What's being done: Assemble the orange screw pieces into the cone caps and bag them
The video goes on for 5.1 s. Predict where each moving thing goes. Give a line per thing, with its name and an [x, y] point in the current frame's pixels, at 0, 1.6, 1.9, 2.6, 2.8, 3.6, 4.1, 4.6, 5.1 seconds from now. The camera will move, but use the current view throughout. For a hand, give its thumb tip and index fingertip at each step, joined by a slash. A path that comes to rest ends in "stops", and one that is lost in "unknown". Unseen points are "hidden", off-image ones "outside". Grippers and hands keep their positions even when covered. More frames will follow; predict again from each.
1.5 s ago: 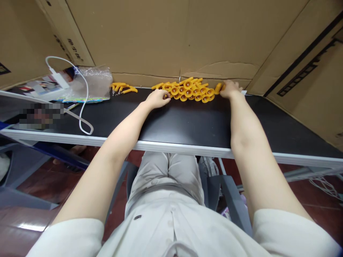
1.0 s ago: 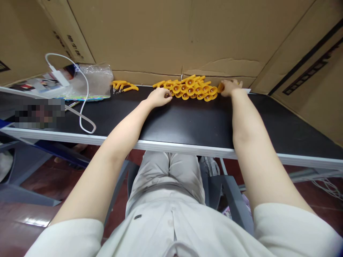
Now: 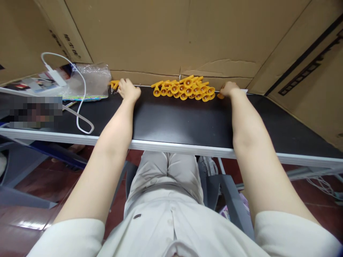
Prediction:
orange T-handle corkscrew piece: hidden [143, 96] [143, 90] [157, 81] [162, 89] [168, 93] [172, 92] stops
orange cone cap: [221, 95] hidden [224, 94] [209, 79] [194, 92] [195, 94] [190, 91] [190, 89] [187, 90]
left hand: [140, 88]/[133, 79] [144, 70]/[140, 78] [148, 90]/[145, 91] [159, 86]/[154, 81] [160, 94]/[161, 87] [165, 97]/[167, 91] [169, 95]/[170, 89] stops

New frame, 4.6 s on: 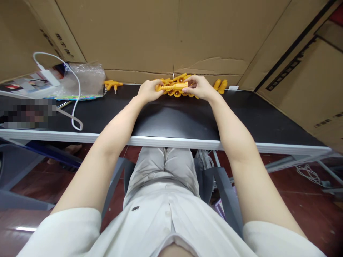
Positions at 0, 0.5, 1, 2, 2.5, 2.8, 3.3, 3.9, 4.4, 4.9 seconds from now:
orange T-handle corkscrew piece: [165, 88] [163, 88] [164, 89] [164, 90] [164, 90] [165, 89] [183, 53] [181, 61] [181, 68] [180, 75]
orange cone cap: [181, 86] [179, 87] [179, 89] [178, 89] [179, 90] [180, 89] [198, 59] [174, 69] [174, 78] [177, 79]
left hand: [161, 91]/[162, 86] [161, 92]/[162, 86] [161, 93]/[163, 87] [165, 94]/[162, 88] [165, 95]/[162, 89] [165, 94]/[163, 88] [153, 89]/[152, 80] [131, 94]/[123, 91] stops
right hand: [175, 93]/[182, 85] [174, 86]/[183, 86] [179, 75]/[181, 92] [175, 84]/[182, 89] [178, 81]/[182, 90] [179, 82]/[183, 89] [189, 58]/[195, 59] [172, 75]/[168, 67] [172, 84]/[171, 79] [222, 72]/[221, 66]

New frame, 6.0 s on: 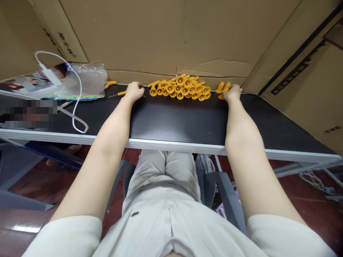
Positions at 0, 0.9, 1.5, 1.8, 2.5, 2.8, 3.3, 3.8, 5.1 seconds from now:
orange T-handle corkscrew piece: [140, 86] [138, 91] [143, 96] [145, 94] [164, 94] [170, 93] [168, 91] stops
orange cone cap: [222, 96] [221, 97] [223, 92] [218, 81] [185, 94] [185, 93] [184, 90] [186, 91] [183, 90]
left hand: [141, 91]/[142, 86] [143, 93]/[133, 88] [141, 100]/[142, 92] [143, 96]/[143, 94] [156, 96]/[160, 91] [163, 95]/[165, 92] [164, 96]/[165, 89] stops
right hand: [222, 94]/[227, 89] [218, 97]/[220, 91] [217, 99]/[222, 92] [212, 85]/[215, 81] [180, 101]/[179, 93] [180, 99]/[180, 92] [179, 97]/[184, 86] [189, 74]/[184, 96] [180, 95]/[187, 90]

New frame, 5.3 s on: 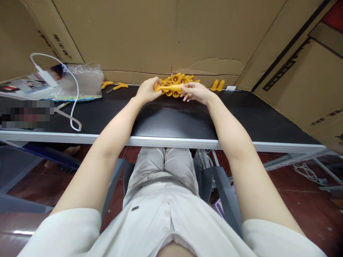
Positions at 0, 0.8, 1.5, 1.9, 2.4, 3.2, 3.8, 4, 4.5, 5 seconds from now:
orange T-handle corkscrew piece: [162, 88] [161, 88] [162, 89] [162, 89] [163, 89] [193, 64] [193, 66] [194, 65] [199, 64] [187, 73]
orange cone cap: [177, 88] [177, 89] [177, 89] [178, 89] [178, 89] [210, 69] [209, 70] [208, 70] [207, 73] [193, 80]
left hand: [162, 93]/[161, 86] [167, 93]/[161, 87] [166, 94]/[162, 86] [166, 93]/[162, 86] [164, 94]/[162, 86] [124, 93]/[111, 86] [125, 92]/[112, 91] [127, 94]/[112, 88] [117, 93]/[111, 88] [116, 95]/[115, 93]
right hand: [175, 88]/[182, 89] [175, 87]/[180, 89] [176, 81]/[181, 89] [177, 77]/[179, 90] [178, 76]/[182, 88] [220, 58]/[210, 69] [220, 60]/[209, 70] [217, 59]/[209, 70] [199, 69]/[202, 70] [187, 82]/[190, 76]

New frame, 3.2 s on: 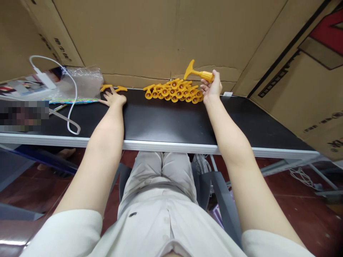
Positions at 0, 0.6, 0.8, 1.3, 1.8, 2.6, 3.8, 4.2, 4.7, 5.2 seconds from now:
orange T-handle corkscrew piece: [191, 71] [191, 73] [193, 72] [197, 71] [186, 79] stops
orange cone cap: [207, 76] [207, 77] [206, 77] [205, 79] [192, 85] stops
orange T-handle corkscrew piece: [121, 89] [121, 89] [121, 89] [121, 89] [116, 88] hidden [134, 94] stops
left hand: [123, 96]/[111, 89] [124, 96]/[111, 94] [126, 98]/[111, 92] [116, 96]/[111, 91] [115, 98]/[114, 96] unknown
right hand: [217, 66]/[207, 76] [217, 68]/[207, 78] [214, 67]/[207, 77] [197, 76]/[200, 76] [185, 88]/[189, 82] [212, 103]/[214, 100] [209, 93]/[213, 86] [209, 93]/[214, 86] [213, 90]/[214, 87] [216, 90]/[218, 87]

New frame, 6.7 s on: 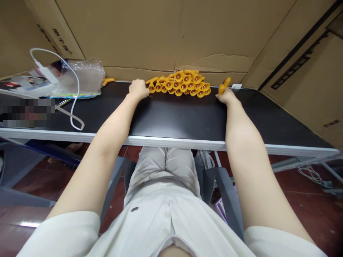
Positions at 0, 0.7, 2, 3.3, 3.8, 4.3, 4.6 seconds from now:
orange T-handle corkscrew piece: [147, 91] [153, 95] [165, 90] [164, 88] stops
orange cone cap: [221, 89] [211, 75] [180, 89] stops
left hand: [151, 94]/[146, 86] [150, 99]/[149, 96] [161, 97]/[163, 88] [161, 91]/[162, 86] [163, 92]/[162, 84] stops
right hand: [215, 97]/[220, 92] [209, 83]/[214, 73] [176, 97]/[181, 85] [177, 83]/[184, 87] [179, 77]/[181, 87] [177, 81]/[182, 89] [179, 77]/[181, 89]

